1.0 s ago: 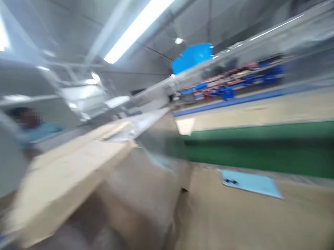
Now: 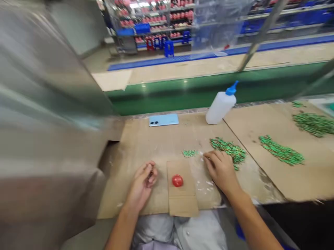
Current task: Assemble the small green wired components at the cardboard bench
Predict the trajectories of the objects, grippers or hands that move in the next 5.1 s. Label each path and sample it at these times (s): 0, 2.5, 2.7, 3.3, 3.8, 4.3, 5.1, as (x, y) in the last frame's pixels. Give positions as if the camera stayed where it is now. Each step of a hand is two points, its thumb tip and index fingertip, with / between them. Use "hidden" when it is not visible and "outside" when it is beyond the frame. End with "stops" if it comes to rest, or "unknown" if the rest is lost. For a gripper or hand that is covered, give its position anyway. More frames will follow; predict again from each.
left hand: (158, 163)/(155, 165) (171, 185)/(172, 179) (181, 187)/(177, 177) (181, 186)/(180, 179) stops

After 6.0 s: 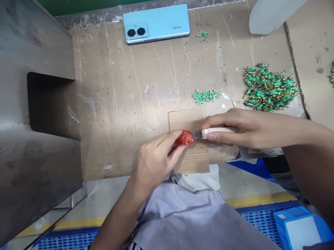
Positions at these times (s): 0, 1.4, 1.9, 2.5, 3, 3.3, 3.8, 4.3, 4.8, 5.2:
small knife with white taped handle: (210, 133) (207, 139) (209, 132) (206, 136) (206, 138) (207, 139) (207, 141) (209, 143) (212, 133) (205, 140)
right hand: (206, 143)/(215, 146) (203, 149)/(205, 152) (204, 144)/(207, 146) (202, 150)/(204, 151) (202, 150)/(212, 152) (201, 148)/(209, 152) (202, 152)/(213, 155) (202, 153)/(220, 158) (206, 145)/(206, 147) (200, 147)/(212, 150)

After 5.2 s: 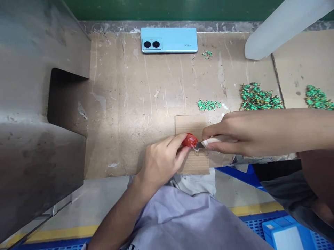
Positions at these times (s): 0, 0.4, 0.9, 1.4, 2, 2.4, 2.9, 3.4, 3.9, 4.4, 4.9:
small knife with white taped handle: (209, 142) (209, 145) (212, 145) (213, 147) (213, 151) (213, 152) (214, 154) (224, 161) (233, 149) (214, 149) (213, 148)
left hand: (187, 144)/(187, 138) (186, 145)/(187, 138) (187, 145)/(187, 138) (187, 145)/(187, 138) (181, 148)/(183, 136) (177, 149)/(181, 134) (179, 149)/(181, 134) (181, 149)/(182, 135) (180, 148)/(182, 135) (183, 148)/(184, 135) (182, 148)/(184, 136)
right hand: (205, 148)/(215, 153) (206, 151)/(225, 153) (210, 152)/(225, 155) (209, 153)/(226, 158) (216, 155)/(209, 161) (215, 155)/(215, 162) (215, 159)/(213, 165) (225, 164)/(221, 167) (215, 152)/(213, 156) (201, 151)/(202, 159) (201, 150)/(208, 161)

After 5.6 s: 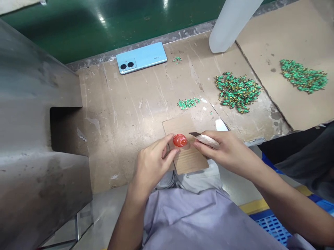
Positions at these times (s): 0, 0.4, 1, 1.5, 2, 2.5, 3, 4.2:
small green wired component: hidden hidden hidden (160, 152) (157, 148) (158, 149) (158, 150) (228, 167)
small knife with white taped handle: (205, 139) (214, 102) (212, 72) (267, 121) (260, 163) (249, 155) (245, 153) (267, 169)
left hand: (175, 149)/(173, 137) (171, 149)/(174, 139) (167, 147)/(174, 140) (168, 146)/(172, 140) (170, 144)/(169, 136) (169, 144)/(170, 138) (166, 146)/(168, 139) (249, 168)/(244, 168)
right hand: (194, 143)/(201, 151) (197, 111)/(206, 119) (191, 88)/(198, 97) (234, 128)/(236, 131) (246, 159)/(248, 162) (237, 154)/(238, 155) (233, 152)/(235, 153) (245, 167)/(250, 171)

